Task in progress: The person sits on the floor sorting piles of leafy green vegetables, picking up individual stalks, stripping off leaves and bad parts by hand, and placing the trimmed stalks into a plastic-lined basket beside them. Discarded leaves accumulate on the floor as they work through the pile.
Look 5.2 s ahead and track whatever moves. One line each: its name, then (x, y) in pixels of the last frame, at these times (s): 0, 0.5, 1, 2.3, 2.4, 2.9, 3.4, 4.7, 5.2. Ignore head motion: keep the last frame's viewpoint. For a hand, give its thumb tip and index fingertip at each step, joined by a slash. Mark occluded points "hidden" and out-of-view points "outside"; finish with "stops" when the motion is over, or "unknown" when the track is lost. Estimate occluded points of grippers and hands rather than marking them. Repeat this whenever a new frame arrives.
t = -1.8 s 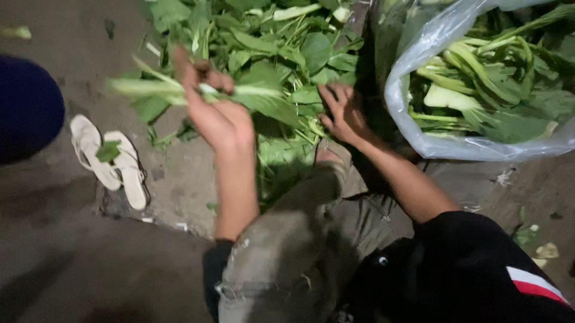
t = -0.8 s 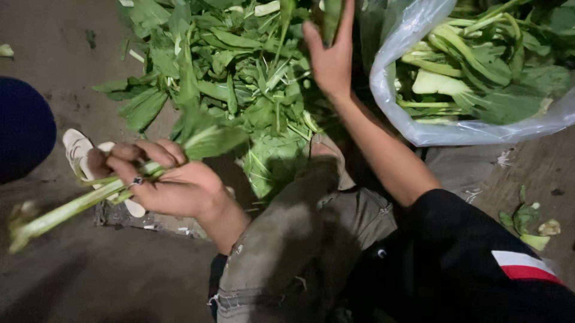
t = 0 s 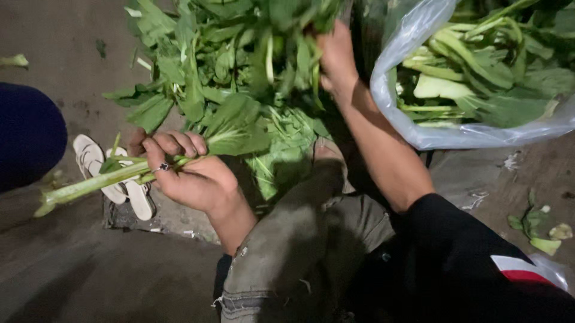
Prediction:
bunch of leafy green stalks: (157, 166) (150, 166) (177, 140) (214, 123) (237, 115) (186, 108) (95, 12) (172, 82) (265, 92)
left hand: (146, 148)/(138, 137) (145, 148)/(140, 135) (187, 118)/(167, 95) (202, 98)/(210, 87) (230, 90)/(236, 77) (143, 80)/(165, 87) outside (180, 40)/(191, 38) (281, 90)/(274, 72)
right hand: (314, 31)/(309, 24) (331, 56)/(339, 30) (303, 63)/(306, 62) (310, 84)/(310, 76) (300, 99)/(297, 87) (281, 134)/(278, 126) outside (334, 67)/(310, 43) (344, 59)/(330, 37)

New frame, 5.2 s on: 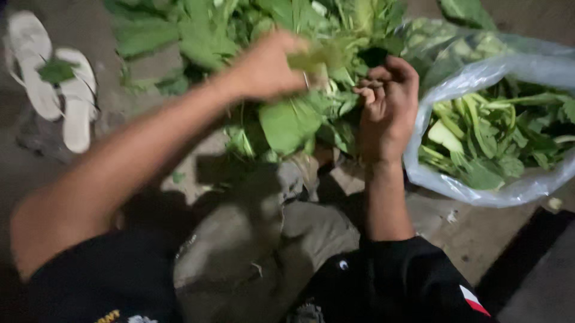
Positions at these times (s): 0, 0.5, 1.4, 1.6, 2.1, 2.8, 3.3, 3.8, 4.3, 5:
bunch of leafy green stalks: (305, 81) (236, 71) (308, 73) (295, 78) (272, 38) (208, 10) (235, 18) (288, 63) (125, 29) (148, 44)
left hand: (324, 86)/(320, 67) (236, 22)/(223, 30) (332, 111)/(333, 83) (331, 76)/(321, 75) (295, 16)/(281, 11) outside outside (305, 82)/(308, 45) outside outside
right hand: (396, 86)/(389, 64) (353, 151)/(356, 134) (356, 106)/(349, 103) (368, 108)/(362, 103) (352, 98)/(343, 90) (289, 71)/(299, 59) (353, 73)/(356, 66) (323, 97)/(330, 64) (266, 82)/(274, 21) (352, 59)/(352, 55)

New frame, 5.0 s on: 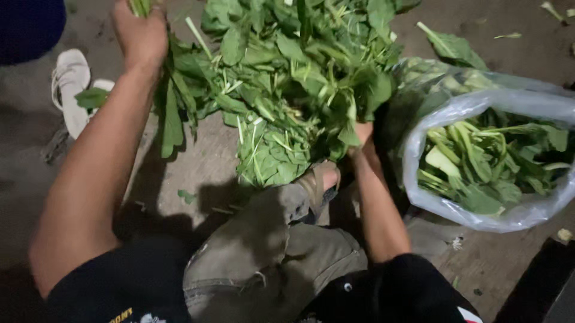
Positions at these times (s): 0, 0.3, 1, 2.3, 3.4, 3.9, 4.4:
bunch of leafy green stalks: (172, 76) (185, 71) (198, 68) (209, 64) (210, 73) (211, 80) (212, 86)
left hand: outside (180, 1)/(165, 8) (215, 32)/(210, 27) outside/(204, 3) (221, 12)/(211, 17) unknown
right hand: (353, 92)/(353, 90) (342, 128)/(351, 125) (356, 100)/(364, 93) (322, 139)/(332, 114) (284, 183)/(282, 152) (286, 173)/(283, 151) (352, 120)/(371, 100)

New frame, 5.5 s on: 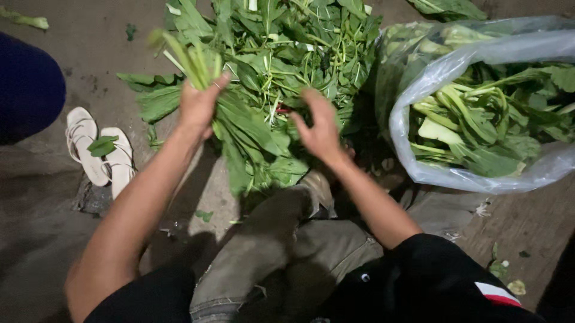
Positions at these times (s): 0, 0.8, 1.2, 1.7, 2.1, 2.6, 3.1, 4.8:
bunch of leafy green stalks: (225, 108) (165, 85) (175, 91) (172, 88) (169, 96) (182, 93) (201, 88) (190, 79)
long pale leafy stalk: hidden hidden hidden hidden hidden (315, 128) (342, 87) hidden
left hand: (225, 77)/(218, 72) (150, 38)/(142, 44) (145, 36)/(137, 42) (147, 35)/(142, 40) (142, 40)/(134, 46) unknown
right hand: (289, 116)/(300, 86) (271, 186)/(251, 165) (289, 88)/(333, 49) (283, 91)/(318, 47) (281, 134)/(274, 103) (302, 155)/(303, 152) (338, 98)/(342, 85) (335, 111)/(347, 78)

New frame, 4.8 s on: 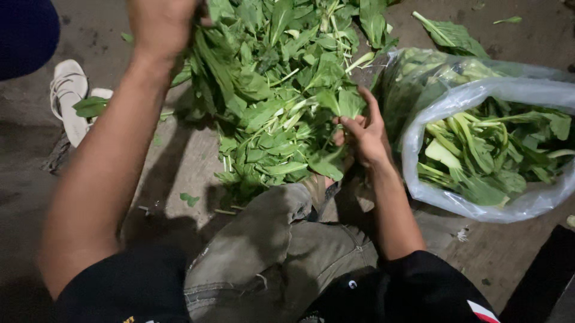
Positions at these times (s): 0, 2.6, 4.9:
right hand: (346, 120)/(362, 91) (319, 136)/(326, 102) (359, 78)/(355, 73)

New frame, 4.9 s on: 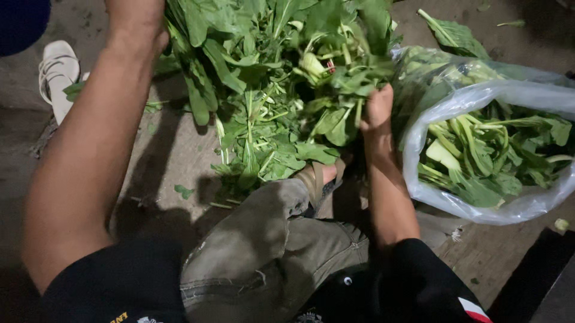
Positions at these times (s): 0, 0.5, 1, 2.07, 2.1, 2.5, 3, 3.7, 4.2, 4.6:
bunch of leafy green stalks: hidden hidden (207, 44) (273, 38) (268, 36) (182, 43) (201, 55) (210, 60) (234, 53) (297, 92)
right hand: (362, 74)/(358, 70) (366, 79)/(388, 69) (324, 109)/(327, 94) (280, 122)/(289, 95) (279, 130)/(287, 104) (341, 135)/(341, 123) (345, 140)/(348, 128) (349, 129)/(352, 131) (340, 129)/(342, 120) (317, 121)/(324, 108)

